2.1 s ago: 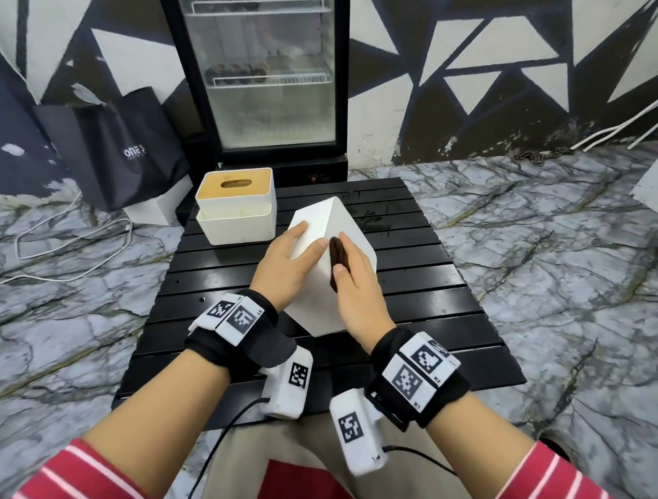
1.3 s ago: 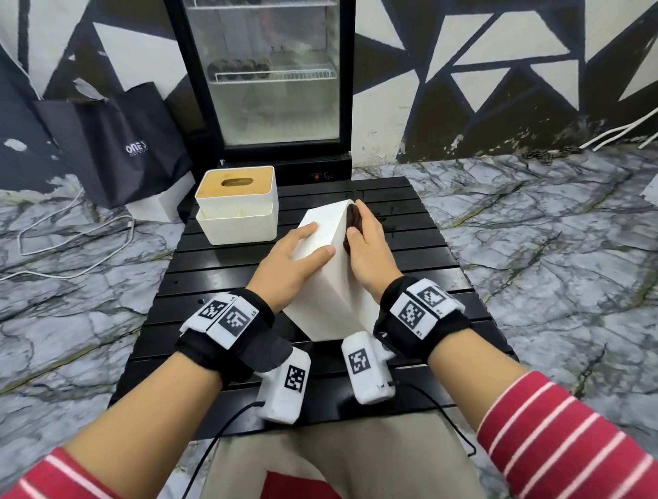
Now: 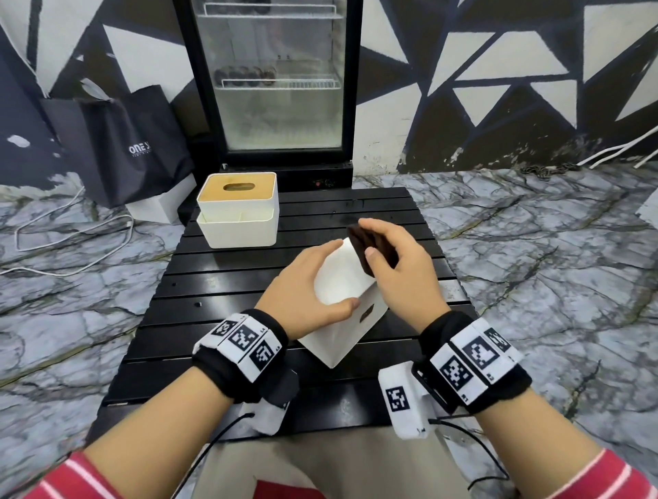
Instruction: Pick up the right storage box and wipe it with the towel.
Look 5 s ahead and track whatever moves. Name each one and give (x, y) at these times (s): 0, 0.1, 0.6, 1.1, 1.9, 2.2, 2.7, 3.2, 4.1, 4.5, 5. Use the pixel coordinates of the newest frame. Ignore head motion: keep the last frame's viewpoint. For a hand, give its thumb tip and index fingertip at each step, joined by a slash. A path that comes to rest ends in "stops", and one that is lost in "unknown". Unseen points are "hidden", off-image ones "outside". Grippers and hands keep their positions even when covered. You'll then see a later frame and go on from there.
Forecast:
white storage box with wooden lid: (342, 300) (341, 302) (341, 298) (340, 300) (342, 302) (329, 295) (327, 294) (327, 285) (333, 285) stops
dark brown towel: (370, 247) (365, 252) (342, 272) (339, 280) (366, 249) (372, 269) (387, 267) (374, 304) (371, 261) (372, 254) (368, 254)
left hand: (362, 303)/(346, 240) (359, 307)/(335, 240) (351, 321)/(339, 252) (351, 323)/(336, 256) (346, 328)/(331, 256) (295, 297)/(283, 239) (316, 275)/(272, 241) (326, 263)/(296, 230) (349, 267)/(326, 234) (346, 268)/(323, 231) (345, 267)/(320, 231)
right hand: (373, 250)/(361, 221) (369, 256)/(356, 229) (344, 276)/(324, 259) (339, 283)/(317, 266) (366, 252)/(350, 233) (370, 274)/(357, 250) (386, 271)/(374, 251) (372, 302)/(355, 283) (362, 266)/(358, 250) (367, 259)/(361, 239) (366, 258)/(359, 238)

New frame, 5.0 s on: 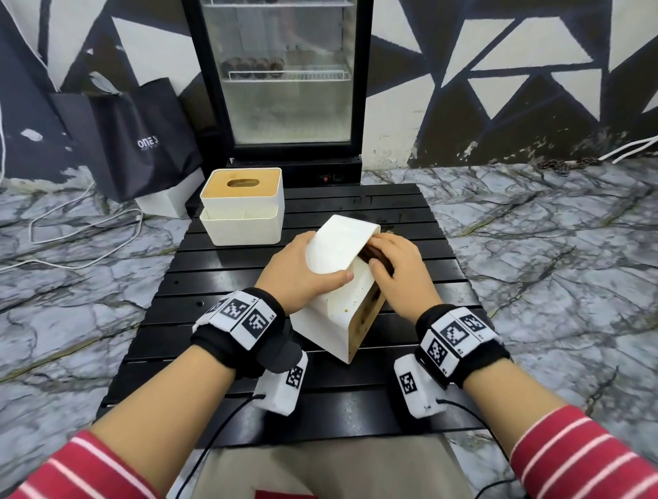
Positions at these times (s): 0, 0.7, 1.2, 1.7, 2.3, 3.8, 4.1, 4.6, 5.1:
white storage box with wooden lid: (337, 288) (337, 291) (341, 281) (341, 280) (341, 281) (341, 279) (343, 280) (349, 282) (343, 282)
dark brown towel: (375, 255) (370, 273) (382, 303) (368, 305) (367, 317) (361, 306) (377, 316) (422, 341) (443, 358)
left hand: (351, 270)/(326, 230) (351, 272)/(328, 236) (360, 252)/(310, 227) (360, 262)/(336, 245) (358, 264)/(331, 243) (357, 262)/(331, 241) (357, 262)/(329, 240) (362, 263)/(329, 240) (342, 250)/(308, 231)
right hand: (373, 259)/(366, 238) (368, 280)/(359, 257) (368, 299)/(365, 276) (353, 297)/(346, 271) (354, 312)/(348, 276) (347, 307)/(345, 269) (371, 319)/(360, 284) (415, 342)/(407, 317) (401, 314)/(396, 288)

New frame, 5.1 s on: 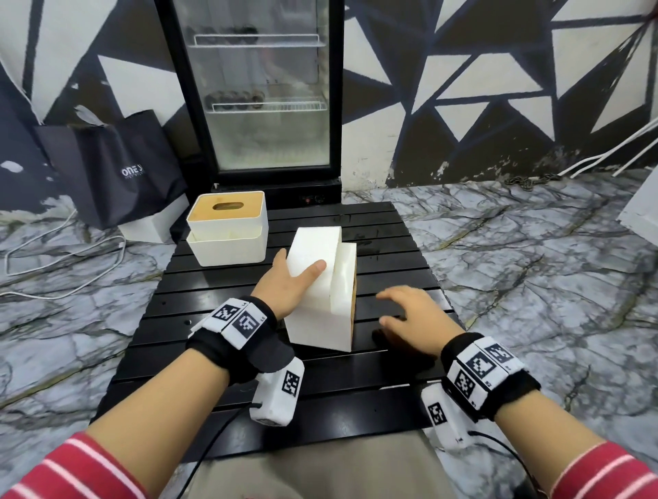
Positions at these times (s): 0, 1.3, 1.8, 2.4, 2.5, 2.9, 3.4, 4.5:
white storage box with wooden lid: (322, 288) (307, 297) (303, 316) (306, 323) (308, 323) (310, 325) (313, 325) (315, 320)
dark brown towel: (397, 337) (397, 337) (397, 337) (397, 337) (397, 337) (397, 337) (389, 336) (352, 283)
left hand: (319, 258)/(289, 243) (274, 280)/(257, 251) (265, 347)/(259, 267) (262, 358)/(260, 304) (266, 363)/(262, 311) (275, 371)/(264, 319) (286, 306)/(270, 276) (302, 289)/(283, 261)
right hand: (376, 315)/(371, 291) (332, 287)/(350, 244) (333, 349)/(345, 270) (346, 353)/(355, 313) (348, 359)/(355, 320) (347, 366)/(350, 327) (385, 353)/(373, 326) (354, 285)/(342, 272)

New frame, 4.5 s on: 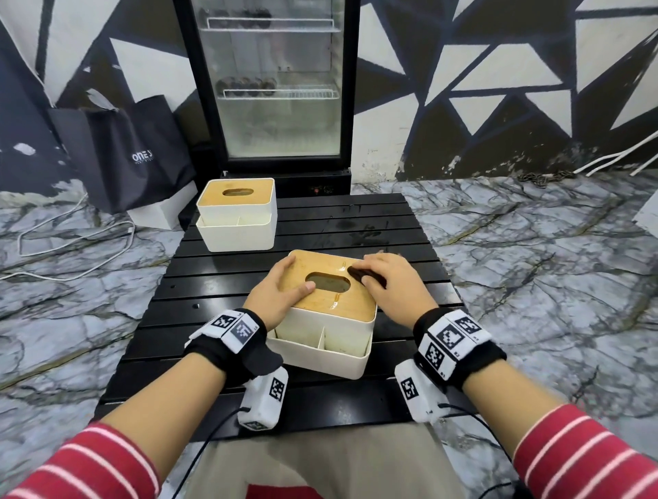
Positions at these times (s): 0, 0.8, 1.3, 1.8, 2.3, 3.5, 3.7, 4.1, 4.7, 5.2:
white storage box with wooden lid: (324, 313) (326, 315) (324, 316) (321, 303) (327, 304) (325, 307) (327, 308) (324, 306) (318, 300) (313, 301)
dark brown towel: (365, 275) (354, 310) (359, 273) (368, 294) (359, 295) (339, 313) (341, 323) (349, 271) (358, 296) (343, 277)
left hand: (312, 280)/(294, 253) (310, 281)/(295, 252) (310, 287)/(294, 256) (291, 292)/(276, 258) (323, 277)/(302, 252) (320, 281)/(301, 248) (322, 283)/(304, 250) (322, 284)/(301, 249) (311, 270)/(301, 247) (296, 274)/(268, 248)
right hand: (365, 278)/(353, 266) (352, 316)/(337, 306) (359, 276)/(345, 268) (366, 294)/(352, 283) (352, 300)/(342, 285) (339, 318)/(322, 306) (342, 319)/(323, 309) (351, 272)/(335, 263) (352, 301)/(337, 285) (341, 281)/(327, 268)

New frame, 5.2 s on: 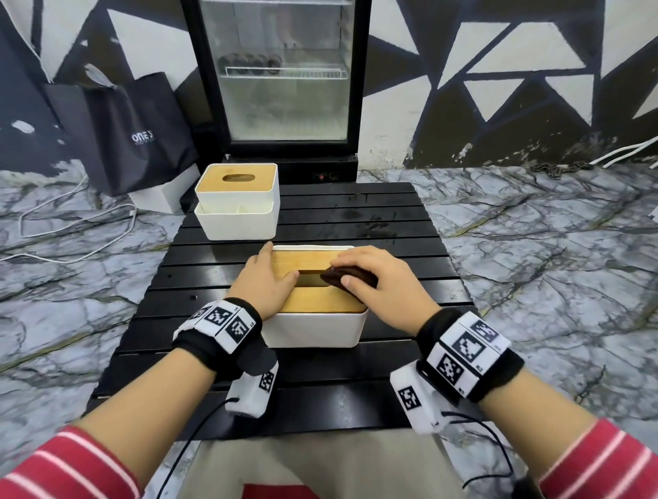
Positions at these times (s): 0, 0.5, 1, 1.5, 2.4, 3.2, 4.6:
dark brown towel: (347, 276) (341, 304) (344, 281) (344, 269) (339, 314) (318, 284) (319, 260)
left hand: (296, 268)/(268, 239) (296, 264)/(275, 235) (295, 263)/(273, 234) (295, 267)/(276, 237) (267, 258)/(245, 238) (297, 273)/(276, 255) (292, 275)/(271, 258)
right hand: (345, 278)/(330, 264) (338, 302)/(322, 289) (339, 287)/(325, 270) (342, 271)/(327, 259) (333, 314)/(318, 299) (323, 294)/(307, 273) (323, 266)/(306, 251)

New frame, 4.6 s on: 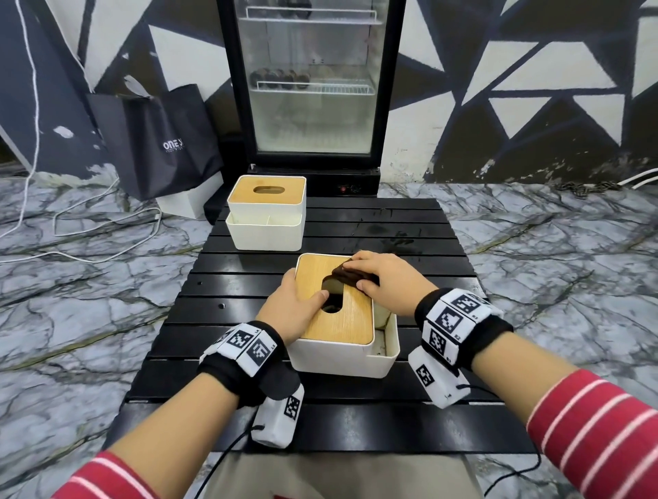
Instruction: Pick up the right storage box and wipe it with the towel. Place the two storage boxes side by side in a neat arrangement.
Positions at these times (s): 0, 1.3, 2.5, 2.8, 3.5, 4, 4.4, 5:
white storage box with wooden lid: (341, 315) (327, 307) (336, 315) (337, 316) (386, 261) (407, 217) (408, 211) (409, 210)
dark brown towel: (354, 275) (363, 305) hidden hidden (429, 362) stops
left hand: (325, 288)/(304, 269) (299, 306)/(305, 279) (311, 366)/(301, 288) (296, 355)/(300, 299) (354, 283)/(359, 244) (378, 234)/(384, 203) (381, 227)/(385, 198) (380, 224)/(382, 190)
right hand: (357, 281)/(340, 265) (371, 316)/(351, 297) (388, 352)/(388, 299) (369, 355)/(366, 300) (421, 288)/(421, 256) (437, 238)/(437, 211) (436, 231)/(436, 206) (439, 230)/(436, 201)

